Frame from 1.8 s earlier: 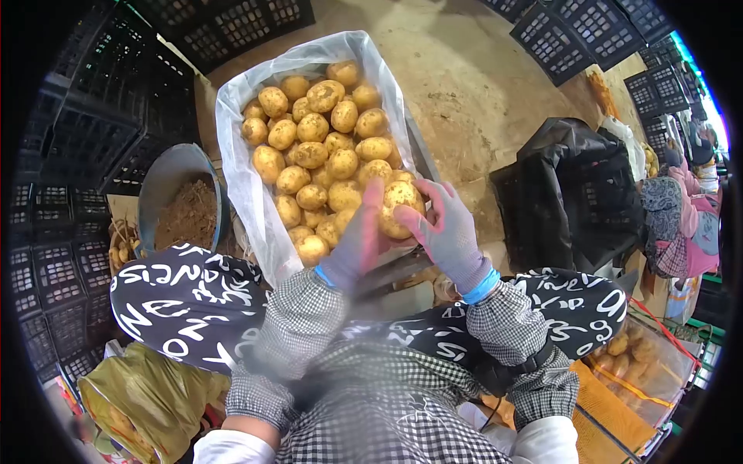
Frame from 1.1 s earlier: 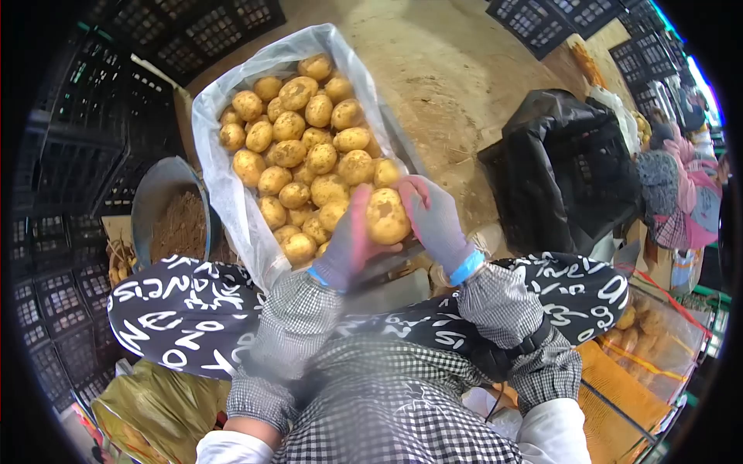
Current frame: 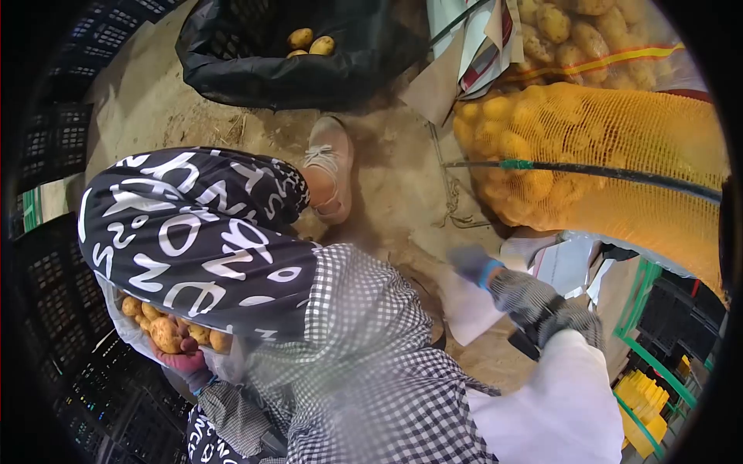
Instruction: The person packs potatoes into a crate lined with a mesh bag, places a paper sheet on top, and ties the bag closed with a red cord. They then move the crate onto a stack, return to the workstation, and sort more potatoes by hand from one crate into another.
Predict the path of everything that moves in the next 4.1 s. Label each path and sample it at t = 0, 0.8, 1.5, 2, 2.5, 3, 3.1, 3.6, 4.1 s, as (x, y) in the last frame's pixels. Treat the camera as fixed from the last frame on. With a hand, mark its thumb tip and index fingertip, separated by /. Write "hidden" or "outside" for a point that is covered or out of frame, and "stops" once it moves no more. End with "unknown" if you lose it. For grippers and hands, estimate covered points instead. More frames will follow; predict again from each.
yellow potato: (167, 334) (173, 335) (177, 337) (181, 334) (169, 351) (194, 349) (169, 336) (158, 324) (164, 319)
small knife with green cord: hidden (221, 179) (221, 179) (143, 205) (177, 323) (140, 276) (125, 248) (159, 283) (172, 304)
left hand: (152, 334)/(150, 313) (159, 340)/(161, 321) (159, 341)/(165, 318) (164, 324)/(162, 303) (147, 342)/(140, 324) (175, 342)/(167, 313) (164, 347)/(156, 309) (168, 332)/(145, 309) (174, 330)/(157, 306)
right hand: (456, 263)/(456, 258) (332, 176)/(329, 167) (221, 182)/(196, 160) (128, 219)/(130, 214) (176, 339)/(171, 334) (138, 320)/(144, 304) (118, 287)/(130, 275) (149, 305)/(145, 289) (168, 319)/(159, 310)

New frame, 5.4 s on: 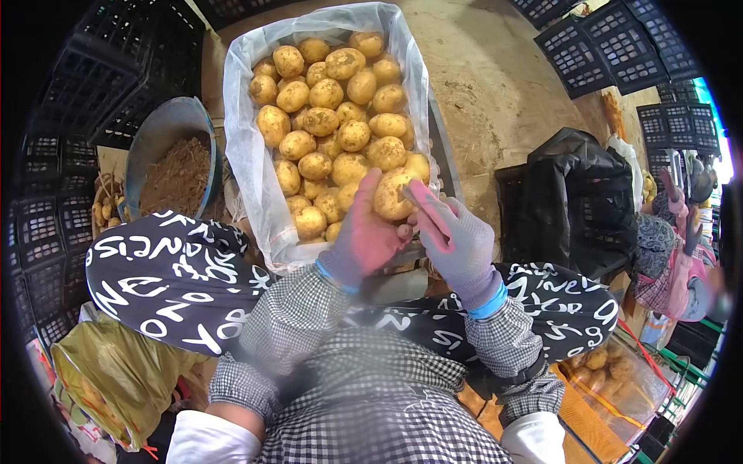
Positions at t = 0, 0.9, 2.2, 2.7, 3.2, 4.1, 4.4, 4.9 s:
yellow potato: (396, 194) (414, 201) hidden hidden hidden hidden hidden hidden
small knife with green cord: (413, 195) hidden hidden (474, 172) (462, 170) hidden hidden hidden
yellow potato: (353, 136) (353, 136) hidden (408, 192) (414, 193) (414, 203) stops
left hand: (370, 173)/(409, 179) (404, 202)/(406, 179) (371, 126)/(365, 99) (428, 222)/(423, 166) (435, 212)/(427, 168) (414, 202)/(431, 183) (416, 202)/(440, 191) (421, 212)/(425, 183)
right hand: (424, 223)/(416, 187) (412, 217)/(430, 177) (690, 386)/(691, 379) (472, 221)/(470, 182) (452, 200)/(448, 174) (455, 212)/(437, 190) (459, 211)/(440, 192) (423, 238)/(447, 177)

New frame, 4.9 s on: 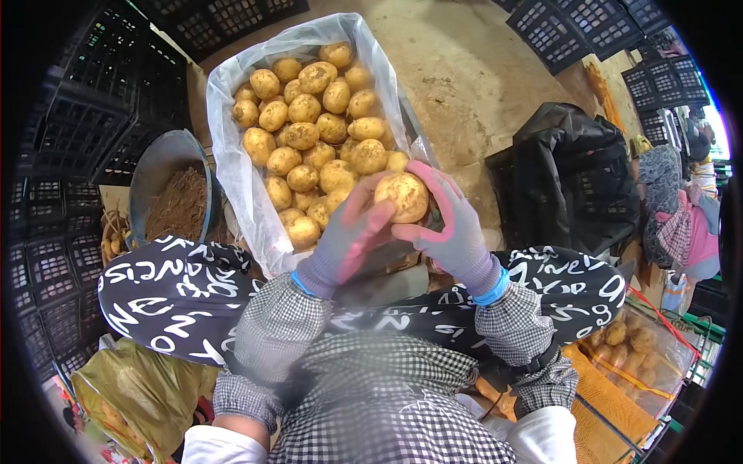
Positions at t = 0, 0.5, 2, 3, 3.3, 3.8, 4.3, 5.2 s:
small knife with green cord: hidden (579, 253) hidden (379, 167) (397, 163) (426, 155) (501, 178) (558, 201)
yellow potato: (401, 198) (619, 226) hidden hidden hidden hidden hidden hidden
yellow potato: hidden hidden (389, 211) (363, 202) (348, 191) (384, 182) (395, 197) (573, 188)
left hand: (389, 203)/(397, 176) (365, 194)/(365, 170) (367, 171)/(412, 192) (354, 172)/(363, 171) (352, 174)/(349, 161) (403, 218)/(381, 148) (416, 232)/(392, 159) (314, 182)/(312, 157)
right hand: (400, 230)/(414, 166) (622, 250)/(615, 222) (416, 207)/(408, 176) (377, 196)/(375, 178) (371, 201)/(371, 175) (402, 208)/(408, 158) (423, 193)/(398, 180) (574, 184)/(574, 178)

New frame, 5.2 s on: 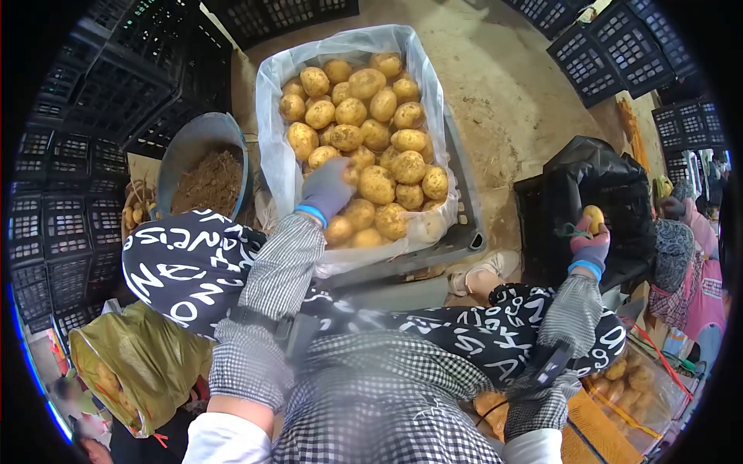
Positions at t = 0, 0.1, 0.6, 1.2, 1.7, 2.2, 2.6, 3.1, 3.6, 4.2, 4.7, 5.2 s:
small knife with green cord: (577, 231) (572, 224) (472, 181) (467, 170) (477, 175) (474, 174) (470, 170) (459, 175) (455, 173) hidden hidden (494, 225)
yellow potato: (348, 175) (366, 172) (433, 198) (432, 197) (437, 198) (434, 200) (435, 198) (428, 203) (427, 205) (418, 214) (435, 202) (485, 202)
left hand: (355, 182)/(355, 158) (371, 176)/(369, 157) (415, 183)/(431, 171) (432, 207)/(431, 172) (431, 200)/(430, 176) (423, 190)/(433, 176) (436, 203)/(439, 180) (431, 200)/(442, 185) (426, 192)/(438, 186) (411, 209)/(411, 196) (448, 227)/(433, 171) (433, 194)/(431, 165)
right hand: (594, 215)/(594, 210) (584, 206)/(584, 199) (443, 223)/(453, 182) (431, 224)/(452, 177) (429, 225)/(456, 183) (430, 226)/(453, 180) (428, 221)/(451, 178) (431, 227)/(445, 185) (445, 224)/(440, 182) (432, 224)/(435, 193) (454, 206)/(447, 187) (502, 197)/(494, 185)

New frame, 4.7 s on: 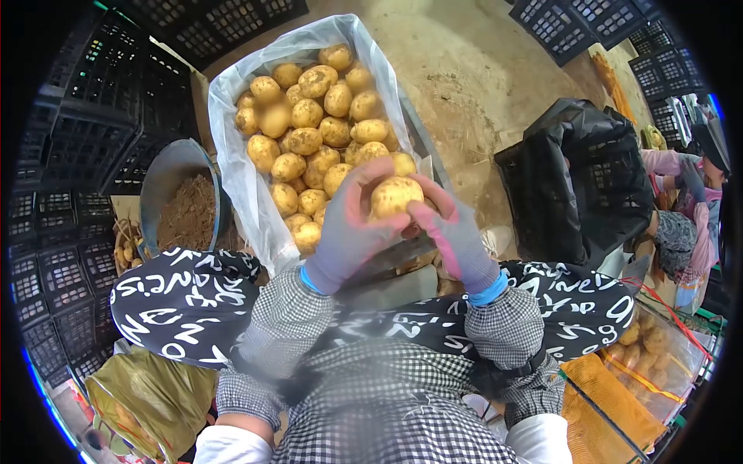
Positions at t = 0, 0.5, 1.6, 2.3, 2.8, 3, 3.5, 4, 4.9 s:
small knife with green cord: hidden (469, 212) (430, 164) (421, 168) (566, 190) (535, 190) (438, 156) (424, 172) (567, 194)
yellow potato: (396, 200) (455, 189) hidden hidden hidden hidden hidden hidden hidden
yellow potato: (370, 131) (370, 131) (395, 193) (408, 206) (594, 165) hidden hidden hidden hidden
yellow potato: (338, 100) (338, 100) (338, 100) (338, 100) (337, 86) (340, 100) (391, 186) (380, 190) (592, 172)
left hand: (412, 227)/(389, 165) (391, 191)/(387, 158) (398, 220)/(391, 170) (407, 239)/(403, 178) (345, 113)/(345, 82) (349, 113)/(342, 80) (389, 197)/(380, 155) (380, 195)/(370, 159) (363, 152)/(363, 130)
right hand: (416, 202)/(410, 179) (473, 181)/(464, 167) (410, 220)/(417, 171) (422, 196)/(417, 177) (588, 170)/(584, 156) (557, 162)/(544, 146) (399, 219)/(410, 161) (405, 217)/(403, 172) (586, 176)/(588, 166)

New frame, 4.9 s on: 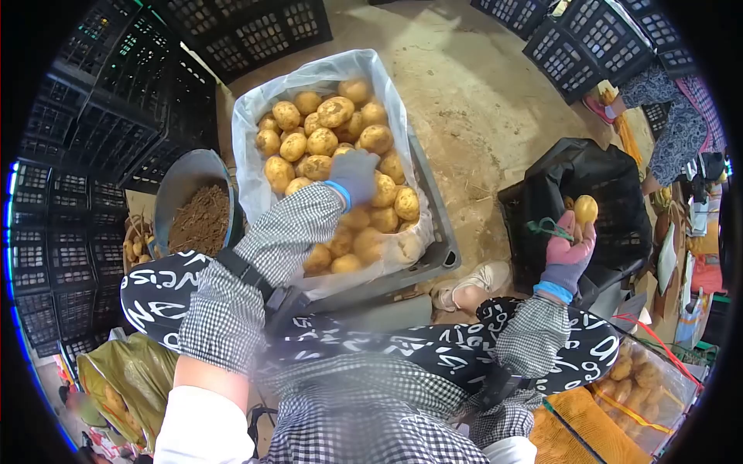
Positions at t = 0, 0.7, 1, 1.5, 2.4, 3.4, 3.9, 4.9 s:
small knife with green cord: (560, 232) (434, 198) (415, 201) (419, 209) (427, 197) (408, 213) (422, 203) (424, 228)
yellow potato: (381, 189) (400, 228) (390, 242) (398, 247) (398, 235) (386, 223) (394, 234) hidden
yellow potato: (354, 217) (354, 217) (354, 217) (354, 217) (354, 217) (354, 217) (354, 217) (380, 239)
left hand: (371, 183)/(372, 163) (383, 205)/(404, 203) (377, 219)/(404, 237) (397, 240)/(402, 231) (398, 240)/(395, 214) (392, 240)/(387, 199) (385, 232)/(394, 211) (364, 213)/(376, 218)
right hand: (579, 214)/(581, 204) (403, 239)/(411, 203) (399, 240)/(398, 214) (391, 266)/(408, 213) (394, 255)/(407, 205) (411, 240)/(414, 203) (390, 248)/(413, 207) (382, 272)/(392, 211)

